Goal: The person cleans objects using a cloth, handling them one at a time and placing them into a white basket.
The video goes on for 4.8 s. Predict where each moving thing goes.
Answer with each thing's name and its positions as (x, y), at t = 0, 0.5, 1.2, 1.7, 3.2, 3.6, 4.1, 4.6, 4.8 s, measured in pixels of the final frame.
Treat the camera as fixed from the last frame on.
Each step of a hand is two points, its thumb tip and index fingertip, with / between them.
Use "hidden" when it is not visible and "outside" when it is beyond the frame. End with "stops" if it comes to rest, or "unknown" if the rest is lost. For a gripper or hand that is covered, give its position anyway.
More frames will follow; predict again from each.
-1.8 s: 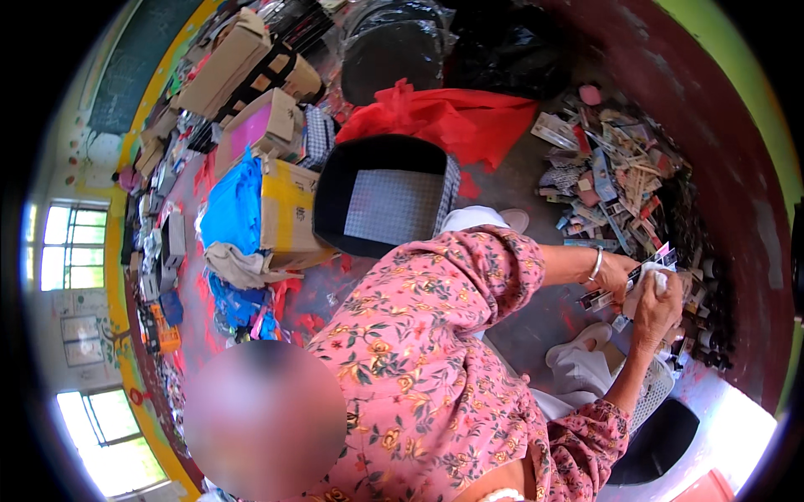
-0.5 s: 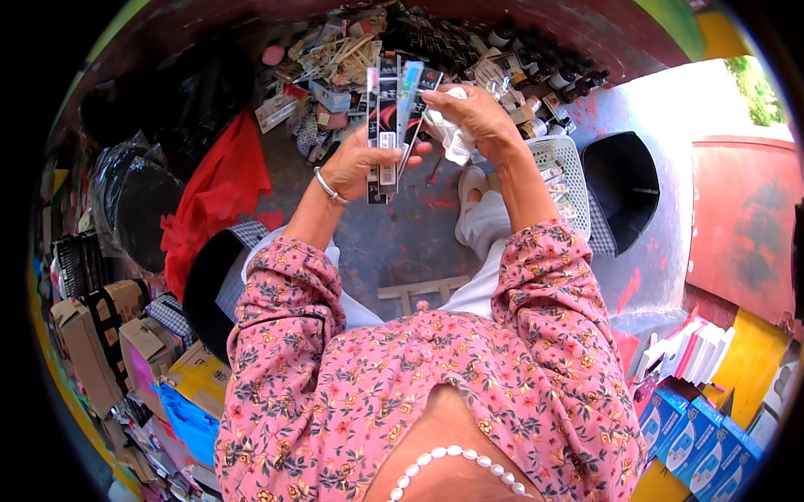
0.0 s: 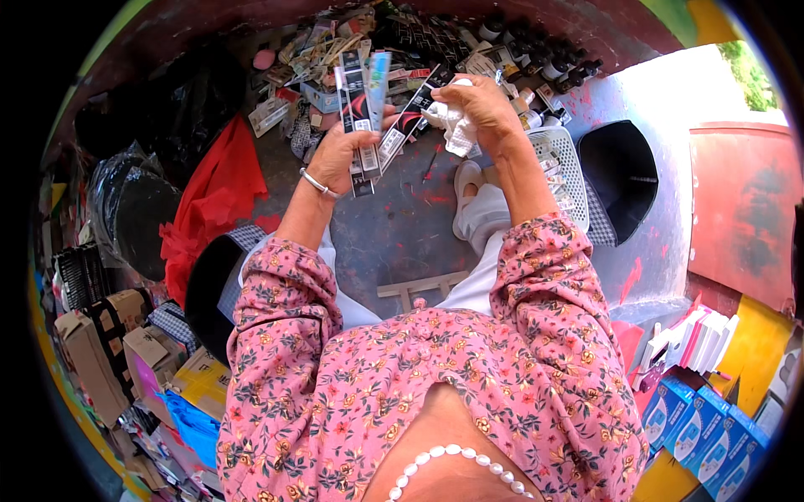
crumpled white cloth: (452, 122) (454, 120) (505, 73) (473, 122) (425, 148) (421, 175) (389, 158) (415, 172) (436, 148)
bunch of slim cosmetic packets: (364, 120) (377, 126) (380, 109) (376, 110) (338, 122) (337, 118) (320, 105) (347, 112) (339, 118)
left hand: (377, 138)/(389, 112) (401, 142)/(401, 127) (409, 145)/(410, 117) (404, 131)/(409, 126) (359, 117)/(357, 122) (350, 100)/(354, 106) (333, 101)/(335, 106) (364, 113)/(365, 118) (355, 112)/(373, 116)
right hand: (435, 93)/(441, 96) (438, 88)/(439, 92) (480, 64)/(484, 68) (452, 83)/(452, 92) (393, 123)/(406, 125) (385, 174)/(394, 174) (376, 167)/(390, 155) (381, 156)/(392, 161) (407, 123)/(408, 128)

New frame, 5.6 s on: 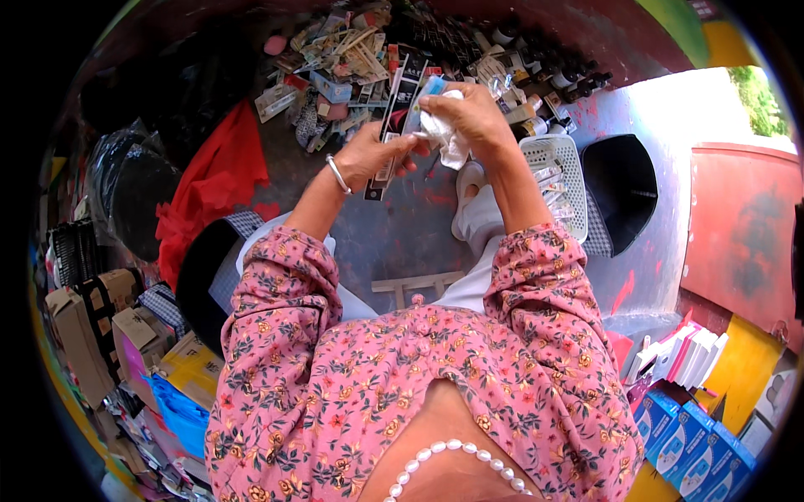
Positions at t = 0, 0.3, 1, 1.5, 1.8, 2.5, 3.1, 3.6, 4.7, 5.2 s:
crumpled white cloth: (445, 132) (468, 124) (416, 137) (429, 157) (462, 123) (459, 122) (484, 106) (402, 110) (479, 111) (475, 125)
bunch of slim cosmetic packets: (397, 125) (389, 126) (373, 120) (354, 112) (379, 119) (386, 124) (336, 111) (359, 99) (403, 145) (408, 157)
left hand: (417, 140)/(424, 138) (406, 130)/(418, 131) (393, 121)/(396, 118) (371, 114)/(376, 108) (399, 134)/(402, 129) (405, 130)/(408, 94) (362, 102)/(369, 97) (364, 83)/(396, 77) (420, 154)/(428, 138) (421, 172)/(431, 156)
right hand: (424, 102)/(428, 110) (455, 85)/(452, 93) (401, 117)/(407, 116) (419, 159)/(428, 148) (448, 85)/(444, 87) (443, 89)/(440, 89) (488, 68)/(484, 70) (406, 133)/(388, 116) (466, 69)/(467, 67) (443, 92)/(442, 95)

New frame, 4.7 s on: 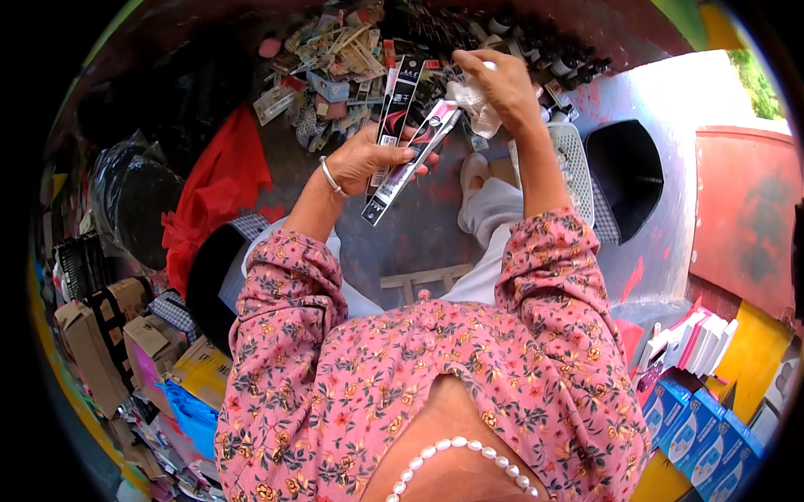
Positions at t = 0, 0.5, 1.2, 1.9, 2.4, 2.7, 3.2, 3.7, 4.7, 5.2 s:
crumpled white cloth: (475, 103) (471, 118) (476, 109) (468, 120) (495, 103) (463, 124) (448, 129) (396, 114) (460, 124) (432, 133)
bunch of slim cosmetic packets: (400, 143) (405, 155) (411, 148) (409, 149) (376, 147) (384, 146) (391, 145) (379, 145) (379, 138) (392, 146)
left hand: (416, 151)/(424, 134) (418, 169)/(428, 152) (421, 170)/(430, 148) (417, 174)/(428, 152) (388, 140)/(394, 135) (395, 123)/(406, 124) (405, 129)/(416, 129) (387, 118)/(395, 115) (397, 116)/(402, 123) (401, 121)/(418, 130)
right hand: (458, 61)/(460, 59) (436, 87)/(435, 89) (463, 71)/(458, 74) (439, 90)/(441, 86) (484, 61)/(479, 65) (441, 86)/(439, 94) (422, 100)/(428, 102) (384, 101)/(398, 97) (435, 92)/(442, 101) (409, 110)/(421, 120)

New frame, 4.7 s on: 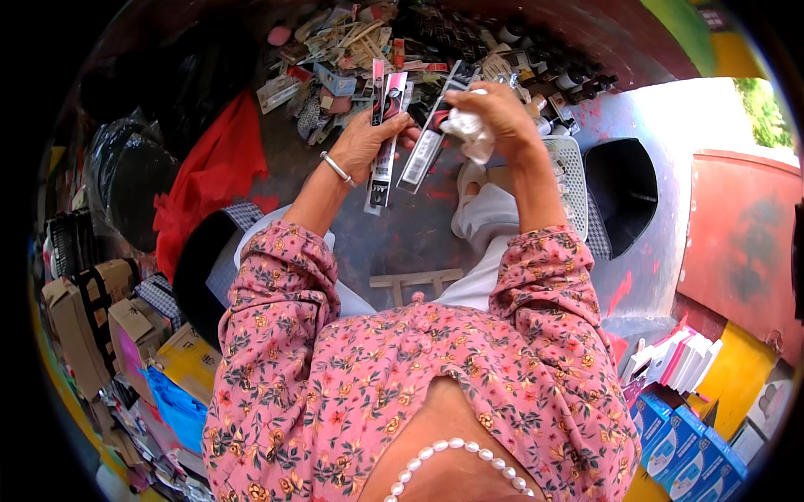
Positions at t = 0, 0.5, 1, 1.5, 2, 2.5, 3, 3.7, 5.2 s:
crumpled white cloth: (470, 129) (441, 135) (463, 121) (496, 115) (485, 122) (467, 128) (413, 108) (411, 112) (442, 149)
bunch of slim cosmetic packets: (387, 136) (400, 144) (403, 149) (378, 165) (377, 139) (400, 143) (393, 140) (389, 130) (380, 125)
left hand: (408, 115)/(411, 122) (411, 120)/(426, 131) (425, 146)/(429, 138) (408, 153)/(410, 144) (383, 105)/(395, 115) (416, 134)/(419, 131) (413, 141)/(415, 123) (396, 111)/(398, 113) (383, 93)/(401, 99)
right hand: (448, 95)/(454, 104) (421, 110)/(431, 121) (442, 90)/(451, 77) (490, 74)/(489, 75) (473, 80)/(468, 83) (445, 87)/(444, 95) (422, 93)/(428, 91) (404, 88)/(416, 88) (432, 115)/(437, 124)

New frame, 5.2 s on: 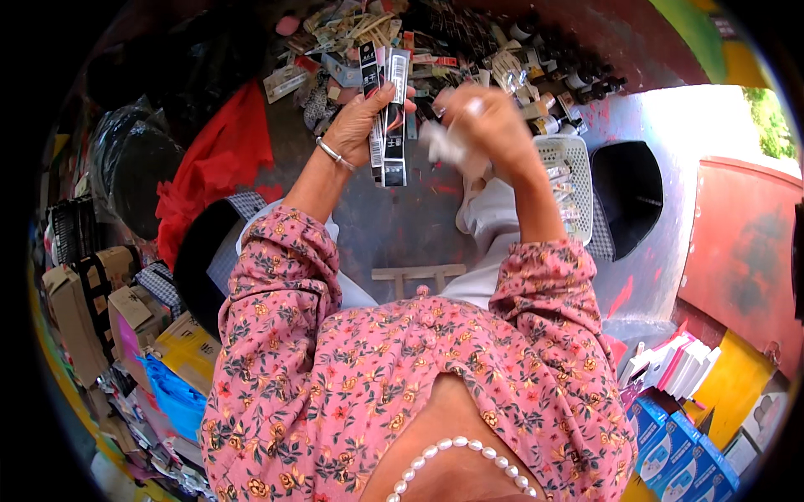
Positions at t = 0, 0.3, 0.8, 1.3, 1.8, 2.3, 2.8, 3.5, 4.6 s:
crumpled white cloth: (450, 142) (435, 86) (448, 100) (417, 142) (433, 136) (450, 134) (450, 132) (421, 149) (544, 171)
bunch of slim cosmetic packets: (387, 115) (412, 128) (388, 111) (374, 113) (395, 118) (406, 135) (404, 128) (389, 113) (556, 157)
left hand: (392, 83)/(410, 91) (423, 103)/(432, 113) (394, 87)/(400, 90) (387, 77)/(390, 90) (420, 108)/(412, 110) (407, 91)/(430, 98) (422, 118)/(424, 120) (403, 113)/(407, 112) (411, 130)/(414, 133)
right hand: (440, 106)/(445, 116) (434, 68)/(444, 67) (445, 64)/(445, 73) (401, 91)/(414, 111) (419, 93)/(415, 108) (437, 96)/(426, 102) (438, 88)/(449, 94) (408, 112)/(412, 119) (547, 144)/(551, 149)

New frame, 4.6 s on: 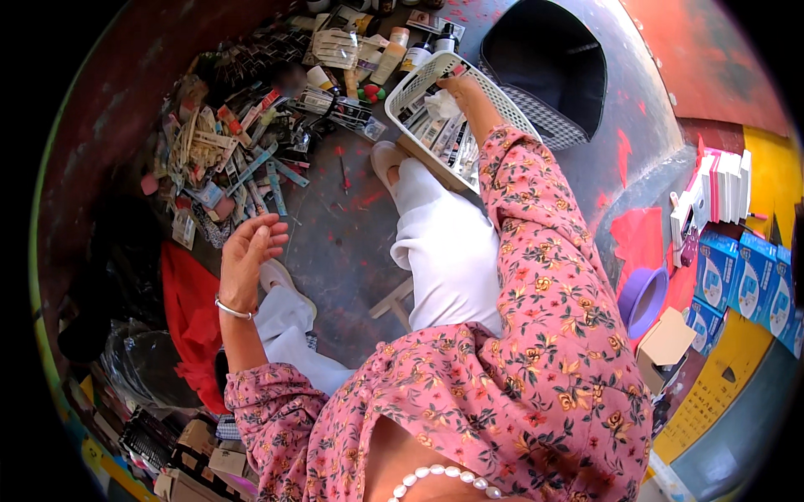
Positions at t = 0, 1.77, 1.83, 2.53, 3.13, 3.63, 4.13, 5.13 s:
crumpled white cloth: (442, 105) (466, 135) (462, 130) (286, 168) (319, 201) (311, 207) (282, 181) (325, 194)
bunch of slim cosmetic packets: (433, 90) (433, 110) (419, 95) stops
slim light blue packet: (253, 168) (253, 168) (253, 168) (253, 168) (285, 196) (283, 208) (250, 185) (296, 181)
slim light blue packet: hidden (255, 179) (255, 179) (255, 179) (255, 179) (255, 179) (271, 174) (307, 167)
left hand: (261, 231)/(271, 223) (309, 250)/(309, 243) (315, 256)/(317, 250) (333, 297)/(325, 293) (314, 324)/(312, 313) (313, 323)/(309, 311) (311, 318)/(307, 309) (317, 316)/(314, 303)
right hand: (422, 81)/(432, 81) (450, 108)/(469, 110) (453, 102)/(471, 102) (266, 166)/(263, 163) (302, 196)/(307, 189) (298, 187)/(297, 186) (271, 164)/(272, 171) (305, 176)/(318, 168)

